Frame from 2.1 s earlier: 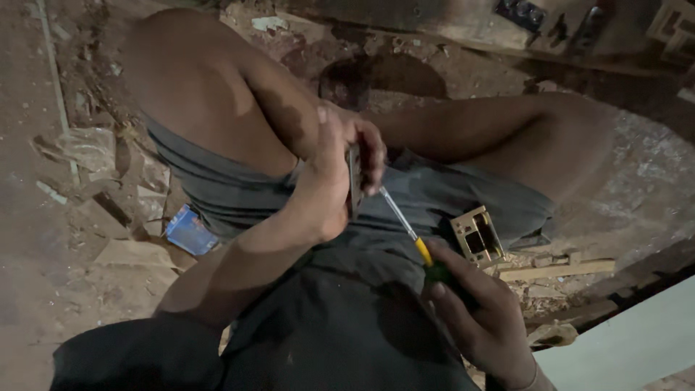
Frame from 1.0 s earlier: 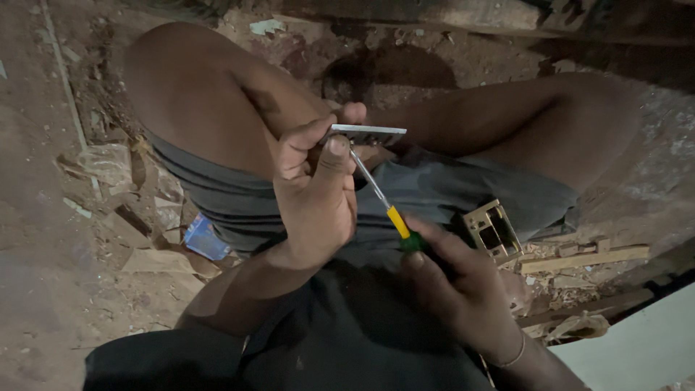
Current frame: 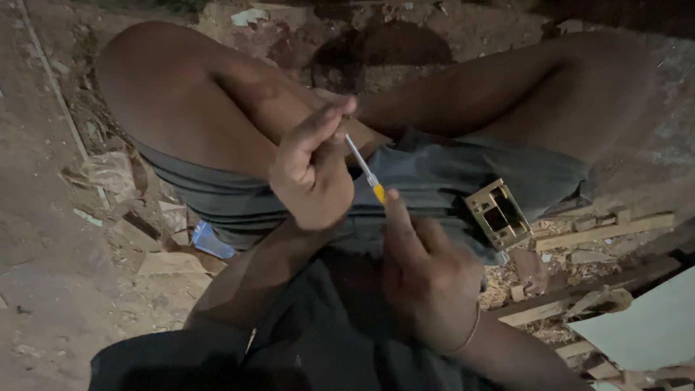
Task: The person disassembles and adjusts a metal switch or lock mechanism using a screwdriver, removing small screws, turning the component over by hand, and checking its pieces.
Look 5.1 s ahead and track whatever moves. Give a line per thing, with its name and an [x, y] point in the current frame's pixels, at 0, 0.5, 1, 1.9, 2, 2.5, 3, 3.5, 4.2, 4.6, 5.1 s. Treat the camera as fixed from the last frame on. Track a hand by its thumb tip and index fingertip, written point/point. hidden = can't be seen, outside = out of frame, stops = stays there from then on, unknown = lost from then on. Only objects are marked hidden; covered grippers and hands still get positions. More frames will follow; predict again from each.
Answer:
green and yellow screwdriver: [379, 193] [386, 190] [442, 202] [413, 213] [415, 213] [411, 219] [479, 176] [483, 168] hidden hidden hidden
slotted metal blade plate: [341, 123] [332, 125] [388, 189] [382, 191] [384, 191] [393, 179] [413, 178] [410, 163] hidden hidden hidden
left hand: [342, 131]/[334, 115] [330, 133]/[320, 120] [360, 170]/[367, 160] [363, 158]/[375, 165] [365, 156]/[378, 161] [385, 180]/[401, 145] [377, 191]/[384, 121] [357, 171]/[362, 135] unknown
right hand: [392, 241]/[392, 195] [392, 212]/[401, 197] [413, 213]/[417, 193] [385, 209]/[391, 201] [386, 205]/[394, 198] [392, 227]/[411, 201] [444, 181]/[444, 175] [455, 171]/[457, 164] unknown

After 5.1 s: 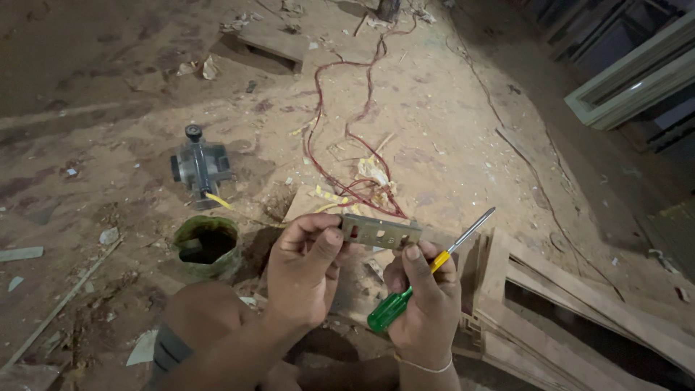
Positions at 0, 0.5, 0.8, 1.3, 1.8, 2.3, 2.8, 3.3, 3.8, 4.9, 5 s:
green and yellow screwdriver: [439, 262] [356, 390] outside outside outside outside outside outside outside outside outside
slotted metal blade plate: [380, 234] [316, 368] outside [288, 380] [287, 374] [288, 375] outside outside outside outside outside
left hand: [331, 233]/[332, 221] [317, 337]/[328, 339] outside outside/[294, 375] [280, 390]/[284, 362] [280, 388]/[285, 362] outside outside outside outside outside
right hand: [412, 255]/[418, 246] [327, 387]/[333, 380] outside outside outside outside outside outside outside outside outside

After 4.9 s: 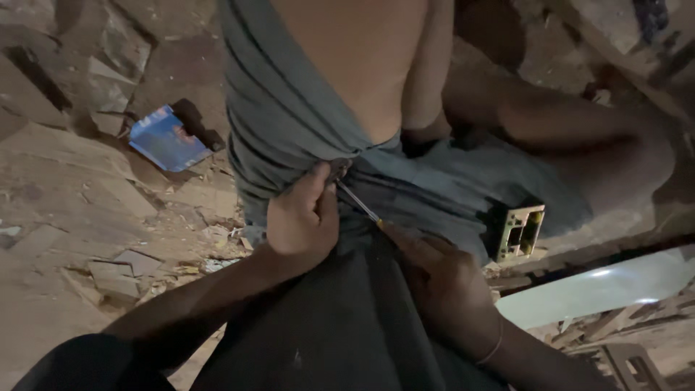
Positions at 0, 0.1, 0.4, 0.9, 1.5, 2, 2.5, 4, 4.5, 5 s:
green and yellow screwdriver: [386, 228] [382, 226] [377, 224] [450, 230] outside outside hidden hidden hidden [625, 251]
slotted metal blade plate: [338, 172] [337, 167] [329, 163] [414, 160] [638, 175] [640, 185] hidden outside [684, 216] [601, 230]
left hand: [330, 186]/[328, 163] [324, 185]/[326, 161] [312, 184]/[318, 158] [402, 188]/[410, 155] [594, 185]/[580, 140] [587, 188]/[575, 162] unknown
right hand: [406, 260]/[390, 221] [399, 252]/[384, 218] [401, 236]/[381, 221] [427, 240]/[453, 223] [689, 199]/outside [692, 207]/outside unknown

